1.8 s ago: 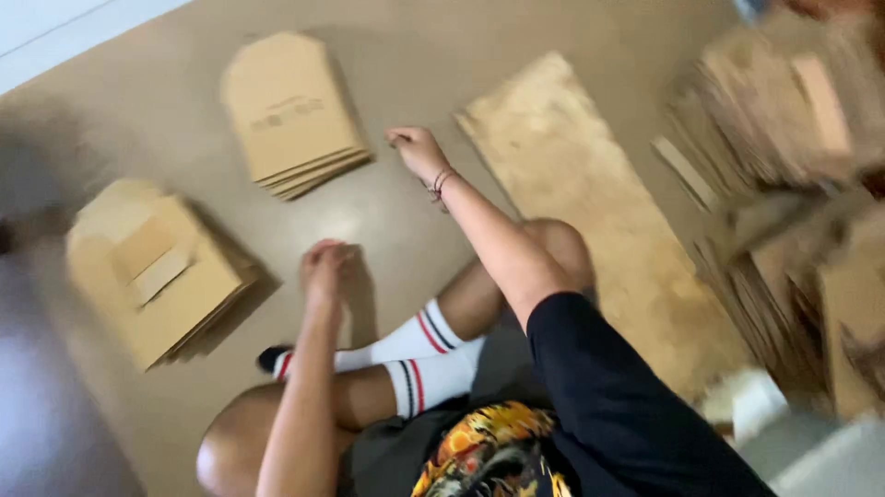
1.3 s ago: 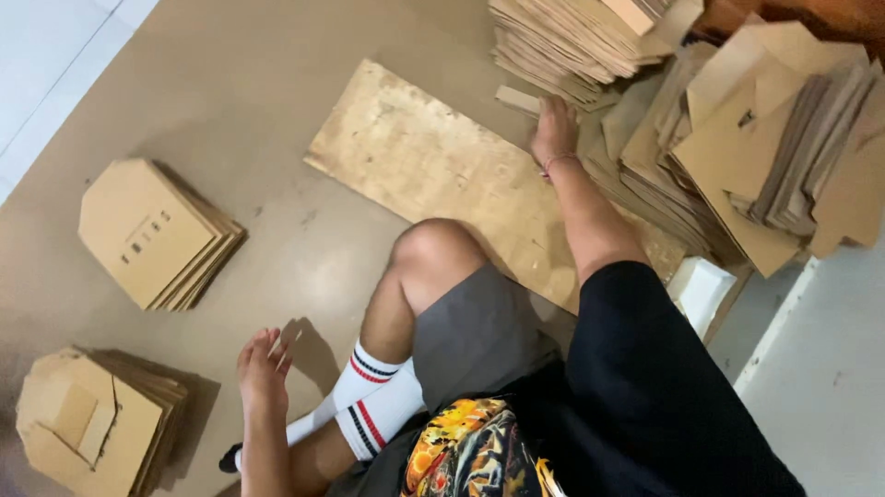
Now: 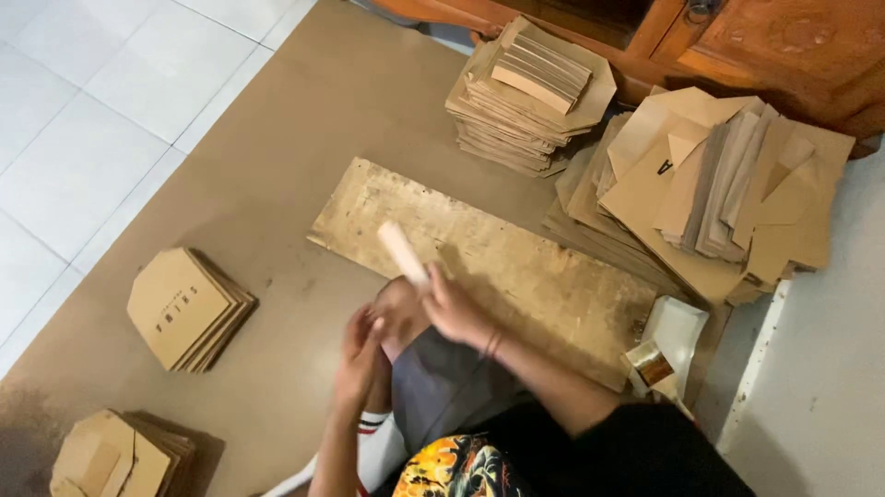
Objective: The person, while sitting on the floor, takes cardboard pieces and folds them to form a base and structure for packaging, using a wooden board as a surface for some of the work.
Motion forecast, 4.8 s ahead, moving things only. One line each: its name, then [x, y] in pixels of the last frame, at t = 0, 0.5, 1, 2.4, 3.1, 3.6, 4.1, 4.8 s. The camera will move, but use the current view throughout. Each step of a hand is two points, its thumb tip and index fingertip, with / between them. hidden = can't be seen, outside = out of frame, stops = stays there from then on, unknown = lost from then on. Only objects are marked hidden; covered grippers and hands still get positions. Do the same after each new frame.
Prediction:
thin bundle of cardboard strips: [407, 258] [362, 340] [306, 232] [261, 204] [270, 195] [268, 190] [274, 189] [273, 184]
left hand: [376, 322]/[366, 306] [370, 313]/[377, 314] [339, 236]/[326, 240] [283, 221]/[272, 206] [289, 210]/[294, 214] [290, 203]/[285, 197] [289, 204]/[288, 198] [295, 198]/[297, 195]
right hand: [421, 289]/[424, 269] [519, 370]/[528, 374] [529, 418]/[529, 414] [557, 307]/[553, 312] [330, 207]/[341, 202] [325, 200]/[337, 198] [328, 194]/[340, 193] [318, 212]/[326, 207]

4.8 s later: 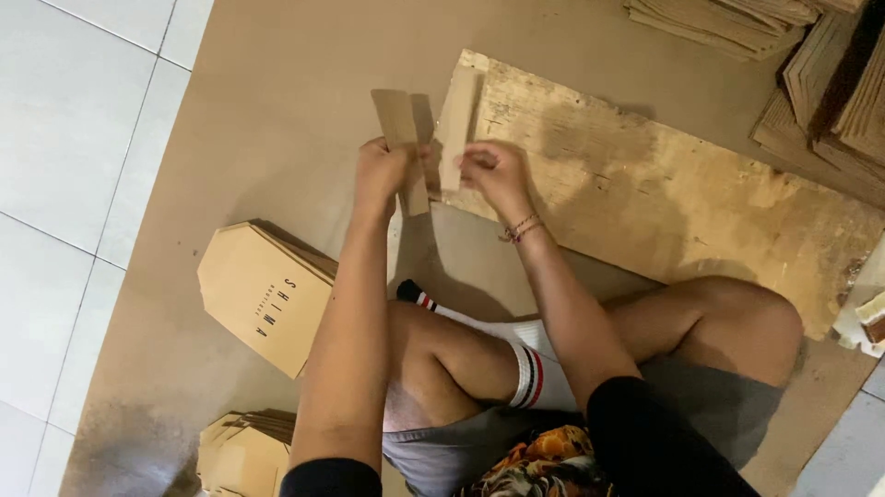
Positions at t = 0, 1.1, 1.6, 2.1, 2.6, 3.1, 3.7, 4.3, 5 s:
thin bundle of cardboard strips: [402, 148] [415, 149] [426, 151] [443, 155] [438, 150] [451, 153] [469, 161] [467, 160] [489, 168]
cardboard strip: hidden hidden [481, 137] [498, 127] hidden hidden hidden hidden hidden
left hand: [421, 155]/[415, 146] [420, 159]/[414, 145] [440, 159]/[440, 148] [457, 162]/[446, 149] [452, 159]/[445, 146] [463, 161]/[466, 153] [482, 168]/[475, 157] [477, 172]/[475, 159] [499, 180]/[498, 168]
right hand: [450, 168]/[454, 156] [479, 154]/[488, 145] [476, 168]/[480, 153] [489, 151]/[496, 152] [506, 151]/[515, 144] [501, 173]/[506, 158] [498, 171]/[497, 165] [529, 173]/[534, 163] [538, 172]/[544, 165]

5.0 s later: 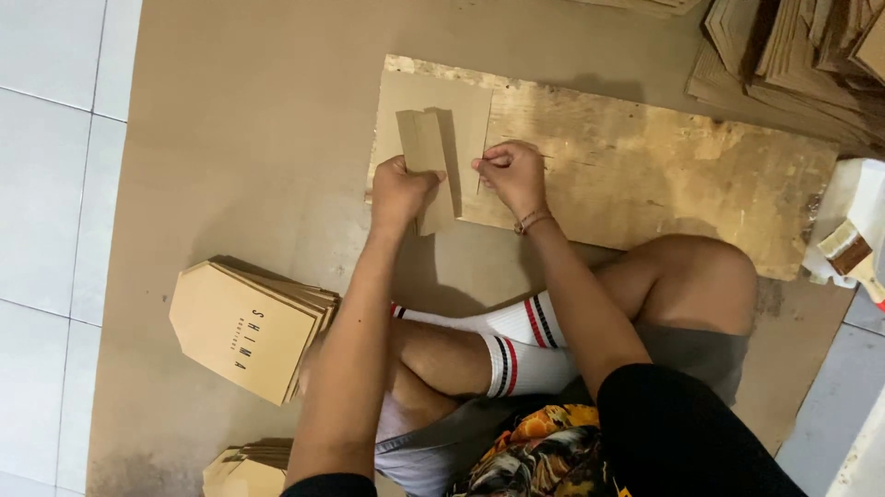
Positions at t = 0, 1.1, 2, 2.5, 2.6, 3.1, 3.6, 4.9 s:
thin bundle of cardboard strips: [426, 170] [446, 177] [450, 179] [453, 181] [462, 186] [460, 186] [458, 183] [481, 194]
left hand: [438, 180]/[436, 168] [470, 177]/[463, 171] [462, 176]/[468, 178] [463, 184]/[460, 175] [478, 185]/[471, 175] [473, 188]/[472, 182] [463, 181]/[461, 182] [492, 200]/[491, 192]
right hand: [477, 165]/[484, 157] [467, 199]/[480, 177] [505, 176]/[508, 163] [513, 167]/[519, 164] [501, 188]/[496, 181] [527, 175]/[532, 165] [533, 177]/[537, 164] [526, 201]/[520, 193]

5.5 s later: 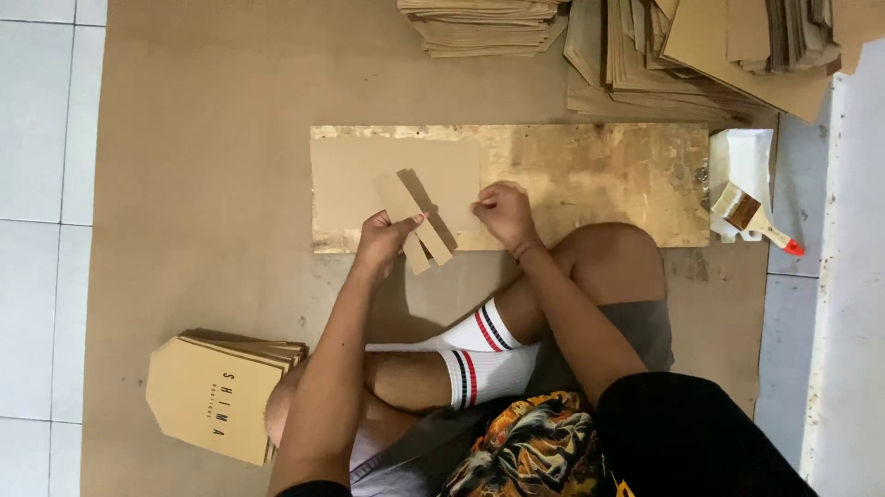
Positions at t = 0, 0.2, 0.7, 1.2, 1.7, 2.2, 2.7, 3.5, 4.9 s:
thin bundle of cardboard strips: [412, 222] [431, 229] [415, 223] [424, 227] [424, 227] hidden hidden hidden hidden
left hand: [423, 217]/[420, 213] [436, 223]/[431, 217] [425, 214]/[427, 207] [428, 214]/[438, 212] [427, 219]/[425, 230] [442, 217]/[433, 212] [439, 222]/[429, 215] [422, 209]/[415, 200] [510, 312]/[507, 294]
right hand: [472, 208]/[475, 198] [450, 233]/[446, 219] [488, 201]/[491, 191] [481, 219]/[475, 204] [495, 204]/[500, 194] [507, 202]/[506, 193] [506, 199]/[510, 193] unknown

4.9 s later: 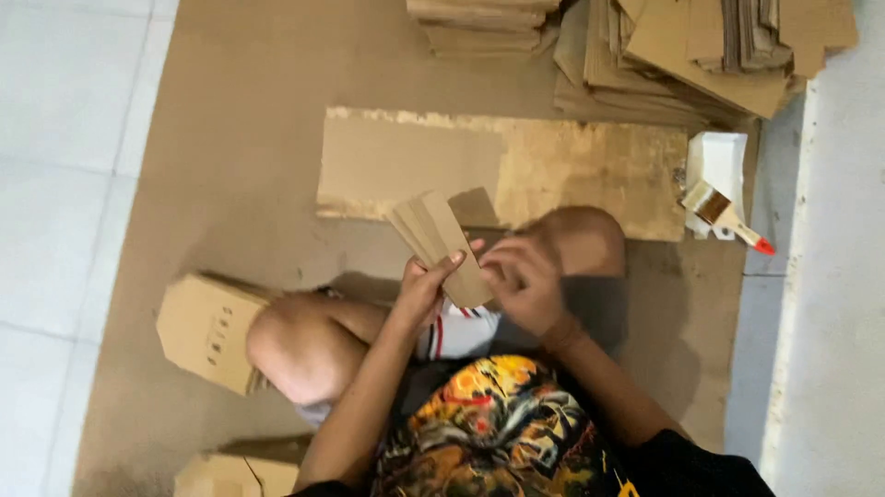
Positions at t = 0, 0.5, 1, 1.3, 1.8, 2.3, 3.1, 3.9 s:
thick bundle of cardboard strips: [442, 248] [468, 232] [476, 192] [453, 179] [450, 175] [448, 181] [460, 180] [464, 177]
left hand: [465, 247]/[468, 237] [497, 249]/[478, 234] [511, 204]/[477, 179] [483, 188]/[454, 172] [477, 182]/[458, 174] [473, 183]/[450, 175] [483, 183]/[459, 171] [498, 179]/[476, 170]
right hand: [476, 271]/[481, 261] [622, 380]/[642, 349] [707, 334]/[685, 340] [587, 199]/[591, 179] [507, 184]/[506, 179] [505, 181]/[512, 176] [517, 181]/[519, 174] [523, 171]/[521, 166]

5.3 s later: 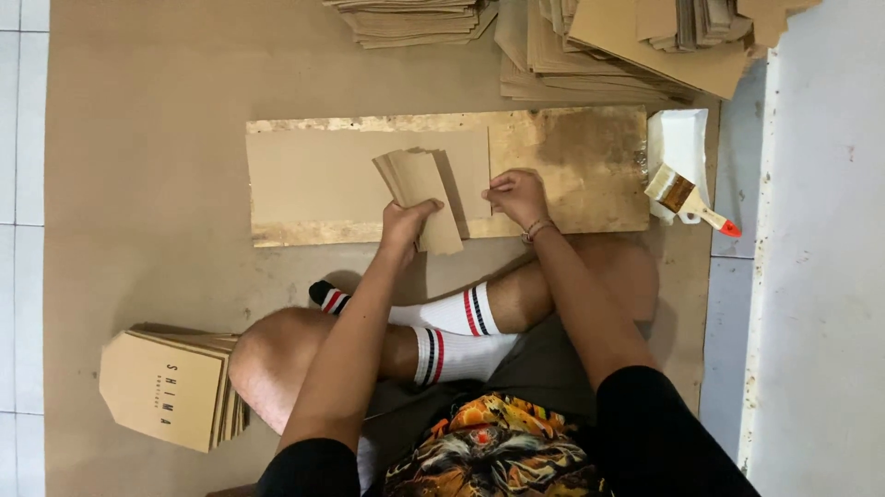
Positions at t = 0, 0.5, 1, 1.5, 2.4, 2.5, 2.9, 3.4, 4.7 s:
thick bundle of cardboard strips: [422, 202] [426, 199] [428, 201] [439, 203] [442, 207] [438, 203] [438, 205] [440, 208] [452, 213]
cardboard strip: hidden hidden hidden hidden [468, 207] [492, 177] [510, 172] hidden hidden
left hand: [445, 202]/[426, 193] [455, 203]/[432, 191] [453, 207]/[432, 192] [473, 208]/[450, 194] [473, 208]/[451, 197] [469, 206]/[450, 197] [465, 210]/[442, 198] [470, 208]/[452, 200] [472, 210]/[459, 201]
right hand: [485, 193]/[490, 184] [479, 208]/[481, 197] [498, 193]/[502, 184] [479, 222]/[479, 214] [479, 218]/[480, 210] [497, 209]/[495, 198] [520, 189]/[522, 181] [503, 204]/[501, 192] [541, 189]/[545, 180]

